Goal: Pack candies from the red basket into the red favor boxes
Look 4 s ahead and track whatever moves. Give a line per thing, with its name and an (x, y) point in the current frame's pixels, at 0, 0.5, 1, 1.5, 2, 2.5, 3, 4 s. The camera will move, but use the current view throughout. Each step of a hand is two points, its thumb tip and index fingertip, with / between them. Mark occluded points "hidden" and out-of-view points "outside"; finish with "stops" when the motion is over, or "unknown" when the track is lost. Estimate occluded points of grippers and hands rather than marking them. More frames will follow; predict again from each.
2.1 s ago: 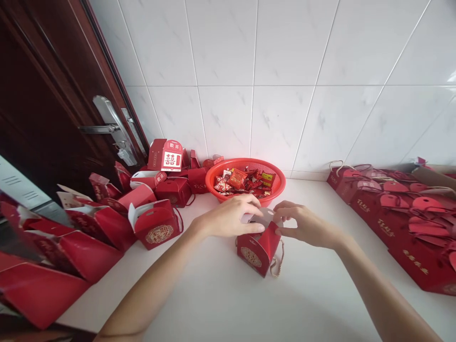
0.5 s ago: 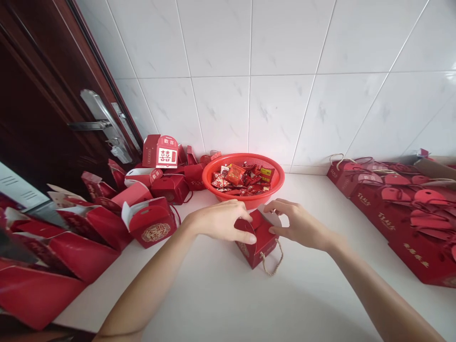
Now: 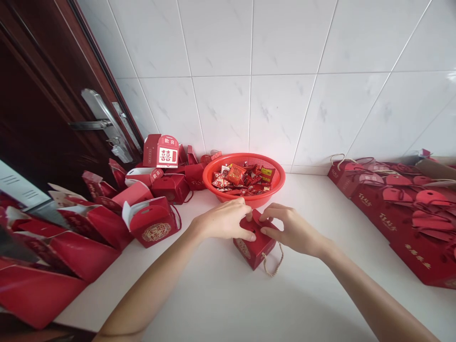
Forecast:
red favor box with tan rope handles: (255, 239) (267, 243) (277, 238) (276, 238) (275, 232) (278, 232) (276, 240) (289, 227)
left hand: (257, 239)/(250, 226) (273, 244)/(265, 226) (278, 253)/(275, 220) (276, 250)/(279, 219) (276, 243)/(275, 213) (276, 214)/(274, 193) (282, 218)/(291, 193) (290, 237)/(286, 223)
right hand: (264, 229)/(259, 228) (272, 229)/(274, 239) (279, 219)/(281, 230) (285, 218)/(284, 217) (295, 221)/(302, 225) (284, 209)/(283, 213) (270, 214)/(281, 217) (288, 215)/(288, 207)

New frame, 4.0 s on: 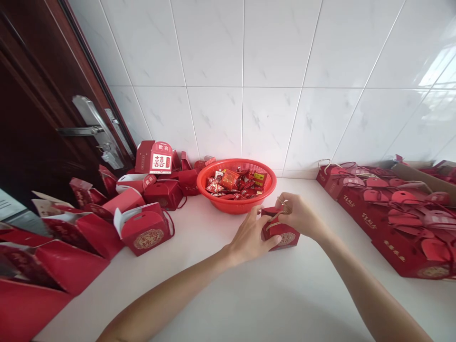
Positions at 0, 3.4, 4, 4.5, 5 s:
red favor box with red cord handles: (143, 229) (143, 229) (143, 235) (145, 233) (175, 233)
left hand: (281, 238)/(278, 225) (208, 192)/(211, 188) (148, 236)/(160, 226) (146, 233)/(156, 216) (174, 227)/(186, 226)

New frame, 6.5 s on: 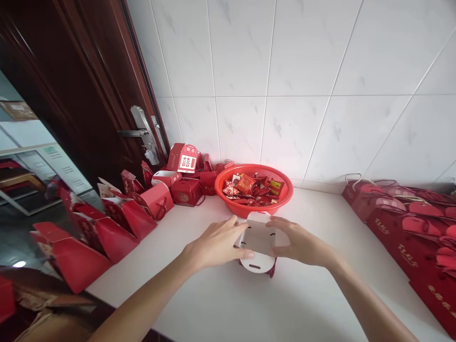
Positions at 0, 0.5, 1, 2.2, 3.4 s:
left hand: (254, 254)/(251, 231) (244, 198)/(247, 198) (245, 213)/(253, 202) (258, 181)/(260, 180) (263, 185)/(252, 187)
right hand: (270, 250)/(264, 229) (273, 179)/(271, 184) (264, 181)/(265, 184) (266, 180)/(268, 180) (263, 184)/(264, 181)

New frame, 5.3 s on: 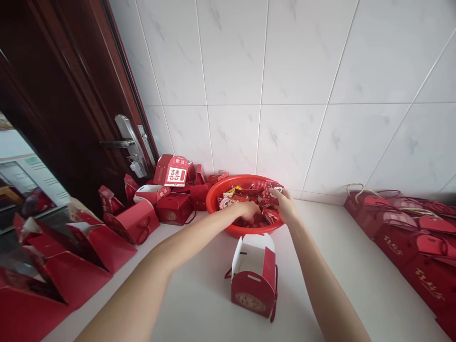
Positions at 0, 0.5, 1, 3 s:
left hand: (251, 224)/(255, 223) (250, 192)/(254, 192) (244, 195)/(258, 187) (245, 207)/(245, 208)

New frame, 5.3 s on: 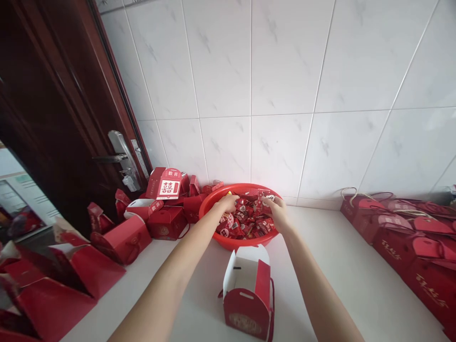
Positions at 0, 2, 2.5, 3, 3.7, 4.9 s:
bunch of red-wrapped candies: (265, 202) (269, 201) (267, 200) (255, 203) (267, 200) (256, 203)
right hand: (260, 196)/(263, 199) (264, 194)/(270, 198) (264, 193)/(267, 197) (256, 197)/(255, 198) (268, 192)/(269, 193) (257, 195)/(258, 199)

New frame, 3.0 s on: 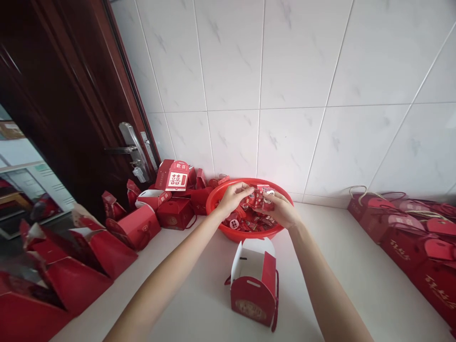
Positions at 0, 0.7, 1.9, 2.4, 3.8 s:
bunch of red-wrapped candies: (261, 198) (274, 195) (263, 197) (276, 209) (266, 252)
left hand: (253, 187)/(251, 193) (257, 226)/(257, 220) (248, 198)/(248, 198) (243, 253)/(236, 266) (237, 277)/(257, 255)
right hand: (263, 192)/(262, 192) (275, 187)/(275, 188) (266, 189)/(265, 193) (274, 206)/(279, 210) (266, 266)/(266, 268)

